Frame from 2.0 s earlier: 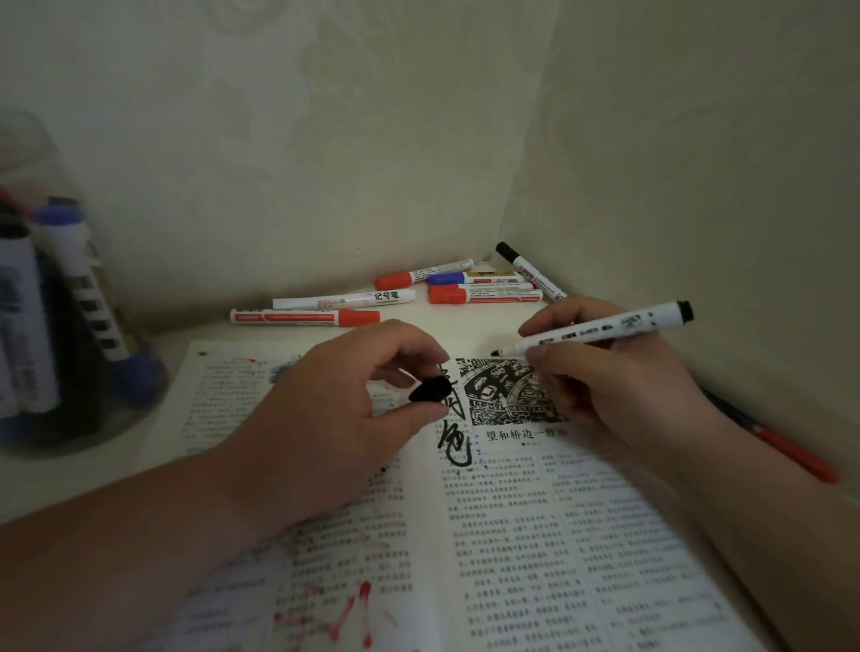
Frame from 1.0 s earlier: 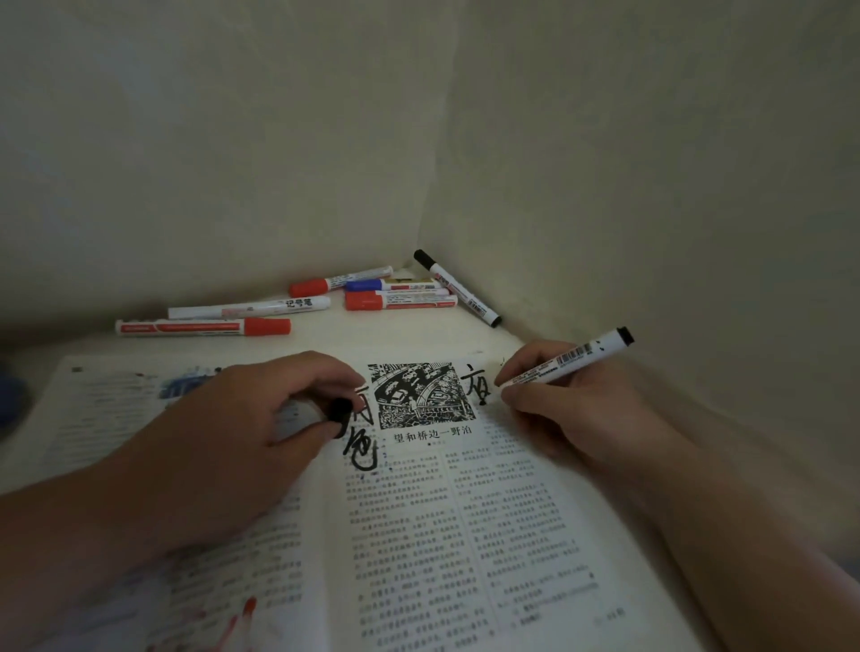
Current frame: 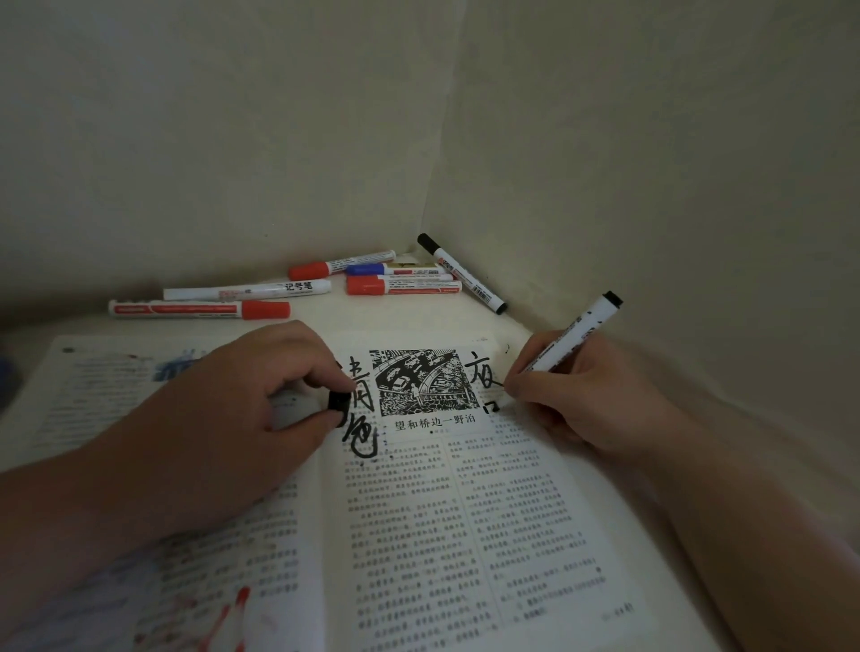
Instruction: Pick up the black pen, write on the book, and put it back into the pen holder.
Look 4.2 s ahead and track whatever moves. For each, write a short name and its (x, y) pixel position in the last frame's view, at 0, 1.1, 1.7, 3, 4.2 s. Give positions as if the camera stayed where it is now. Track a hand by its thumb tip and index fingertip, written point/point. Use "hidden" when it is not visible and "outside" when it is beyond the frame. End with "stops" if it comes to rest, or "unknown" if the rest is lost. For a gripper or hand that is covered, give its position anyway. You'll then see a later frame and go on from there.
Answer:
white marker with black end: (562, 348) (563, 351) (565, 354) (574, 357) (502, 231)
black marker cap: (337, 401) (336, 398) (336, 398) (338, 398) (322, 372)
left hand: (345, 417)/(354, 395) (349, 409)/(356, 397) (350, 411)/(356, 399) (349, 414)/(357, 398) (336, 389)/(334, 362)
right hand: (507, 380)/(519, 391) (506, 390)/(517, 397) (512, 393)/(524, 401) (518, 399)/(530, 405) (446, 265)/(436, 265)

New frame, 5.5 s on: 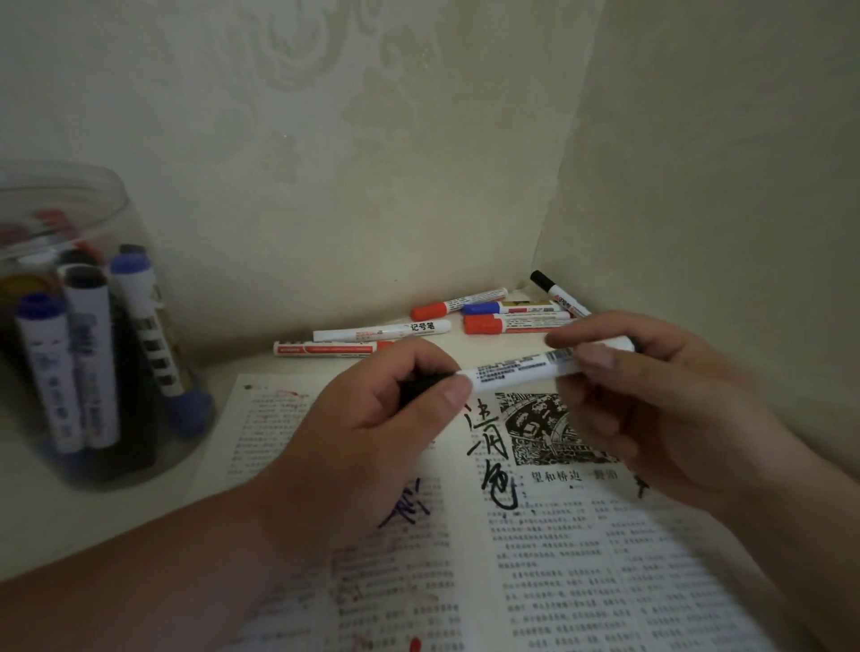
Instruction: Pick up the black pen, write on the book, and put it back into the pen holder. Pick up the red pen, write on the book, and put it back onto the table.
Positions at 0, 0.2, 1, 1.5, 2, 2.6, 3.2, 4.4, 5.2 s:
white marker with black end: (527, 368) (485, 414) (482, 393) (451, 365) (89, 38) (85, 228) (93, 234) (93, 234) hidden
black marker cap: (421, 389) (380, 419) (403, 412) (371, 410) outside hidden hidden hidden hidden
red and white marker with barcode: (519, 324) (519, 324) (519, 324) (519, 324) (519, 324) (519, 324) (520, 324) (522, 375) (633, 347)
red marker cap: (482, 324) (482, 324) (482, 324) (482, 324) (482, 324) (481, 324) (480, 324) hidden (419, 394)
left hand: (472, 389)/(465, 402) (412, 333)/(395, 416) (411, 316)/(375, 409) (340, 288)/(339, 371) (322, 284)/(331, 330) (343, 325)/(356, 335) (349, 315)/(346, 334) (475, 402)/(489, 396) (459, 389)/(476, 372)
right hand: (599, 373)/(548, 347) (528, 422)/(512, 403) (525, 387)/(526, 376) (523, 320)/(518, 281) outside (5, 145)/(62, 230) (526, 334)/(508, 320) (485, 386)/(493, 383) (608, 341)/(630, 351)

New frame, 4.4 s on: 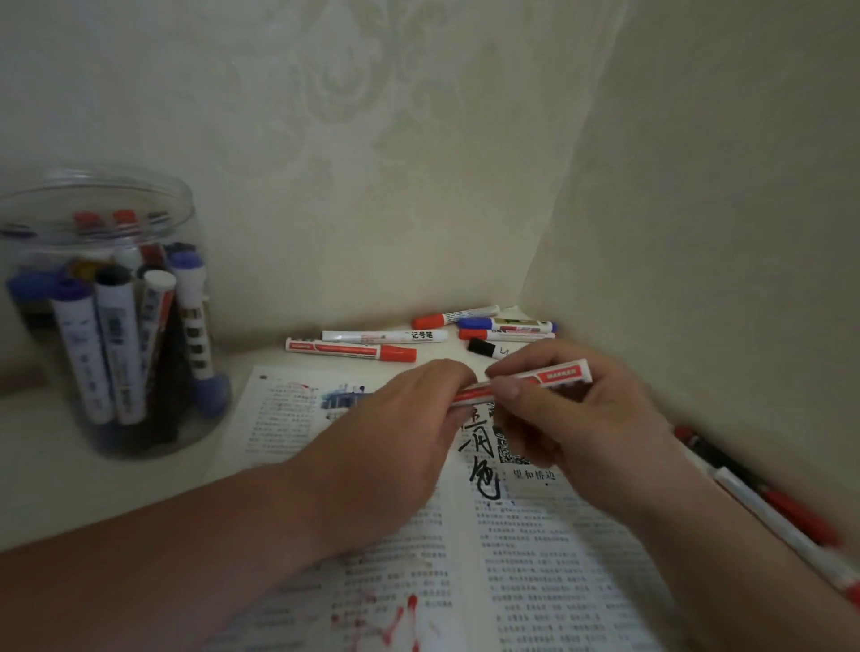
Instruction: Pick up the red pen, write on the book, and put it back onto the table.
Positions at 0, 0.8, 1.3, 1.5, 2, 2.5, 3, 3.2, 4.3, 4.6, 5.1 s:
red and white marker with barcode: (511, 384) (610, 369) (595, 446) (592, 454) (577, 449) (567, 460) (569, 472) (571, 463) (582, 450) (581, 447) (623, 417)
red marker cap: hidden (424, 394) (454, 420) (463, 433) (462, 426) (461, 428) (461, 430) (461, 427) (468, 439) (465, 432) (471, 438)
left hand: (474, 403)/(486, 399) (463, 389)/(477, 377) (491, 428)/(504, 393) (499, 439)/(513, 409) (495, 437)/(504, 407) (494, 440)/(509, 413) (493, 441)/(508, 415) (494, 436)/(505, 407) (511, 471)/(506, 395) (509, 460)/(496, 399) (508, 478)/(495, 426)
right hand: (485, 389)/(492, 386) (587, 360)/(605, 369) (546, 493)/(550, 473) (539, 490)/(536, 481) (518, 481)/(524, 479) (501, 490)/(517, 497) (514, 510)/(522, 515) (516, 506)/(527, 511) (512, 475)/(535, 487) (538, 490)/(553, 492) (545, 434)/(565, 426)

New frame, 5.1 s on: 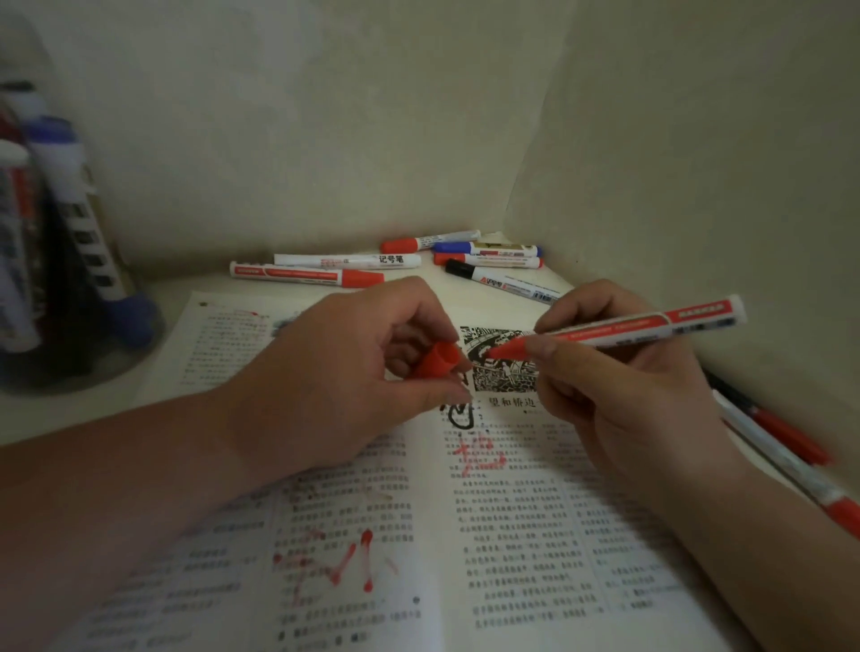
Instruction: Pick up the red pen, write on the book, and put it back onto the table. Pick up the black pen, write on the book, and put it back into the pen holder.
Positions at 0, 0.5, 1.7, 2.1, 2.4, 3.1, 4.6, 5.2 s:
red and white marker with barcode: (613, 331) (595, 338) (480, 340) (535, 382) (643, 356) hidden (761, 430) (761, 430)
red marker cap: (438, 360) (441, 368) hidden (451, 362) (594, 327) hidden (690, 374) (690, 374)
black whiteboard marker: (508, 284) (508, 284) (508, 284) (508, 284) (508, 284) (521, 284) (531, 331) (583, 353)
black whiteboard marker cap: (460, 269) (460, 269) (460, 269) (460, 269) (460, 269) (461, 265) hidden (420, 332)
left hand: (477, 399)/(464, 342) (486, 390)/(487, 353) (456, 290)/(381, 365) (507, 390)/(482, 365) (496, 382)/(501, 290) (439, 334)/(433, 346) (488, 348)/(492, 359) (423, 349)/(472, 305)
right hand: (521, 350)/(545, 340) (542, 369)/(541, 342) (525, 349)/(519, 397) (477, 379)/(471, 354) (615, 349)/(630, 369) (598, 301)/(577, 291) (487, 330)/(481, 338) (528, 413)/(520, 388)

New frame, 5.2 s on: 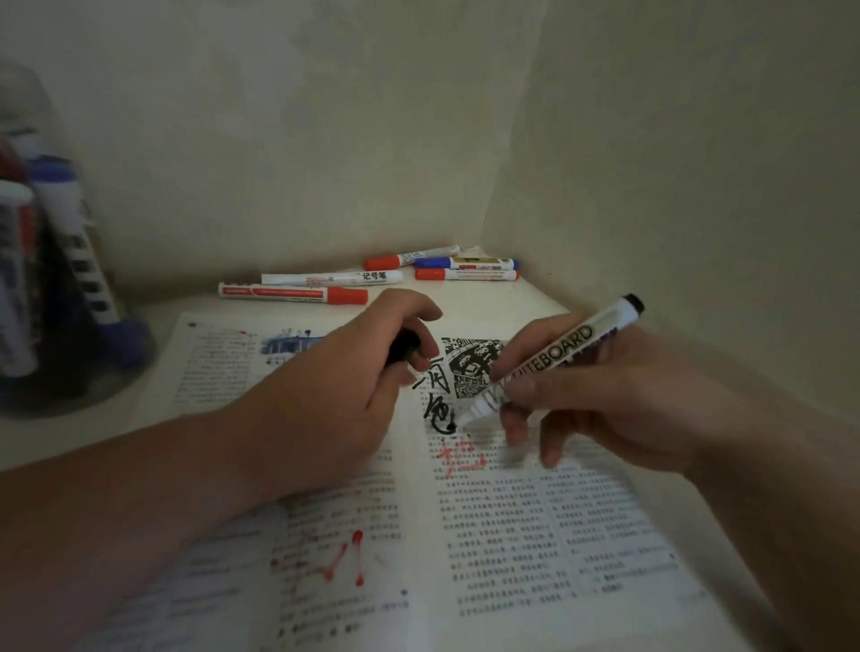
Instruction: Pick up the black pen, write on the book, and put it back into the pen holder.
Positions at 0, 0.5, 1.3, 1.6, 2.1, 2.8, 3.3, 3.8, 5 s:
black whiteboard marker: (548, 360) (574, 376) (584, 375) (589, 367) (597, 364) (606, 356) (562, 368) (539, 359) (493, 345)
black whiteboard marker cap: (402, 345) (426, 392) (427, 390) (429, 390) (433, 398) (436, 400) (447, 419) (454, 424) (438, 428)
left hand: (405, 362)/(449, 320) (451, 405)/(458, 385) (430, 405)/(455, 377) (433, 406)/(458, 378) (437, 418)/(456, 378) (451, 419)/(464, 385) (466, 446)/(487, 382) (475, 442)/(493, 370) (466, 416)/(448, 409)
right hand: (501, 416)/(494, 394) (509, 417)/(523, 417) (516, 422)/(533, 428) (520, 405)/(542, 410) (525, 402)/(545, 406) (544, 397)/(559, 400) (490, 412)/(500, 399) (470, 399)/(477, 391) (461, 356)/(457, 351)

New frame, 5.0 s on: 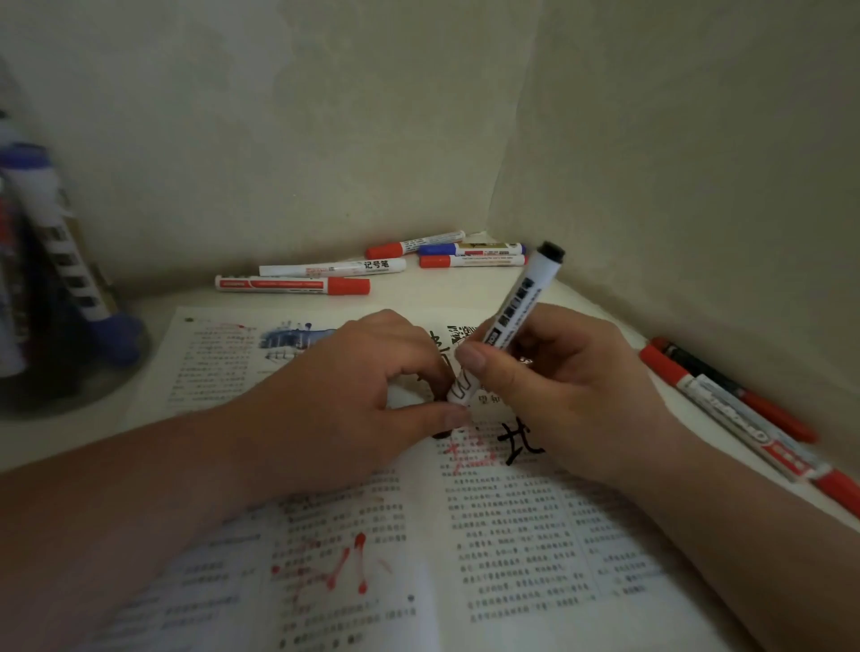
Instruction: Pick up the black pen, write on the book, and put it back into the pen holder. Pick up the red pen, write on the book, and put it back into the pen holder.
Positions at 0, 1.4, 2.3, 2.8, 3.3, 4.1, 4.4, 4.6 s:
black whiteboard marker: (501, 332) outside outside stops
slim red-capped white marker: (472, 261) hidden (461, 251) (476, 258) (456, 256) (415, 251) hidden hidden
red-capped marker with red label: (293, 285) (293, 285) (293, 285) (293, 285) (352, 284) (360, 246) (416, 265) (421, 251)
left hand: (473, 409)/(454, 401) (252, 199)/(287, 240) (422, 334)/(407, 345) (389, 287)/(370, 315) (317, 239)/(322, 288) (365, 249)/(380, 253) (400, 275)/(432, 241) (407, 264)/(422, 244)
right hand: (466, 344)/(463, 339) outside (487, 292)/(465, 261) (384, 320)/(361, 296) (393, 285)/(388, 287) (373, 251)/(423, 285) (395, 233)/(392, 256) (412, 202)/(400, 235)

